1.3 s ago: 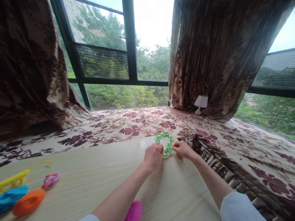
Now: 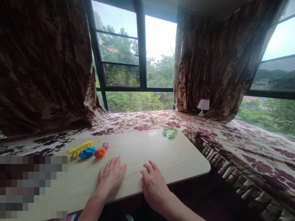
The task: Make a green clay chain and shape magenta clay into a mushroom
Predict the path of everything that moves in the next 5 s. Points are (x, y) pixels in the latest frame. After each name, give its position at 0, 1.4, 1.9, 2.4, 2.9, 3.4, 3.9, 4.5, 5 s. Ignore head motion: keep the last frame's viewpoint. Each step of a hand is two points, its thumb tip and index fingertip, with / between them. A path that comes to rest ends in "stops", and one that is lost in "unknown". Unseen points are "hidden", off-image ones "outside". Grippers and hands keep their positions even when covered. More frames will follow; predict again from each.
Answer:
right hand: (144, 179)/(141, 173) (134, 182)/(130, 175) (150, 185)/(144, 180) unknown

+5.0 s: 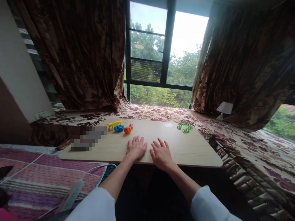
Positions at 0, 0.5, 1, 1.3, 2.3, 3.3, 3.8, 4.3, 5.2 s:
magenta clay lump: hidden (167, 153) (159, 148) (163, 152) hidden hidden (158, 153) (158, 152) (159, 150)
right hand: (152, 150)/(151, 145) (166, 147)/(163, 142) (152, 137)/(155, 135) (162, 146)/(159, 140) (155, 153)/(152, 144) (149, 140)/(151, 136) (157, 153)/(157, 143) unknown

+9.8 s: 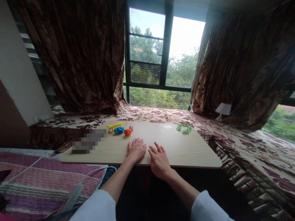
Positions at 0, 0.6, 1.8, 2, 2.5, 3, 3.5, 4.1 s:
magenta clay lump: hidden (162, 157) (166, 149) hidden hidden hidden hidden hidden
right hand: (152, 158)/(148, 150) (163, 153)/(161, 145) (165, 144)/(164, 145) (160, 141)/(160, 143) (164, 147)/(160, 145) (155, 139)/(157, 137) (159, 145)/(159, 142) (160, 155)/(159, 147)

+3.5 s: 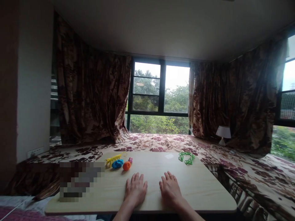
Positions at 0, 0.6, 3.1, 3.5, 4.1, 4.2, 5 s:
right hand: (162, 183)/(162, 178) (163, 196)/(162, 185) (155, 181)/(158, 174) (154, 176)/(157, 171) (153, 176)/(155, 171) (153, 179)/(155, 173) (153, 179)/(155, 172)

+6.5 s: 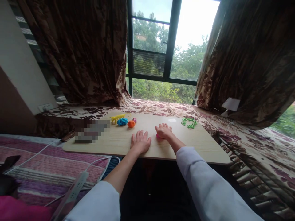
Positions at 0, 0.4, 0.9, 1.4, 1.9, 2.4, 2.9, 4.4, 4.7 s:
magenta clay lump: (159, 136) (161, 151) (158, 136) (165, 142) (164, 140) (155, 148) (168, 142) hidden hidden
left hand: (150, 137)/(148, 133) (151, 137)/(148, 133) (150, 137)/(148, 133) (163, 142)/(164, 139) (167, 131)/(167, 131) (177, 150)/(173, 139) (173, 140)/(168, 133) (159, 134)/(154, 129) (160, 138)/(154, 130)
right hand: (156, 127)/(159, 126) (160, 157)/(160, 144) (157, 130)/(158, 127) (168, 129)/(165, 126) (176, 140)/(171, 134) (184, 137)/(180, 136) (182, 137)/(179, 136) stops

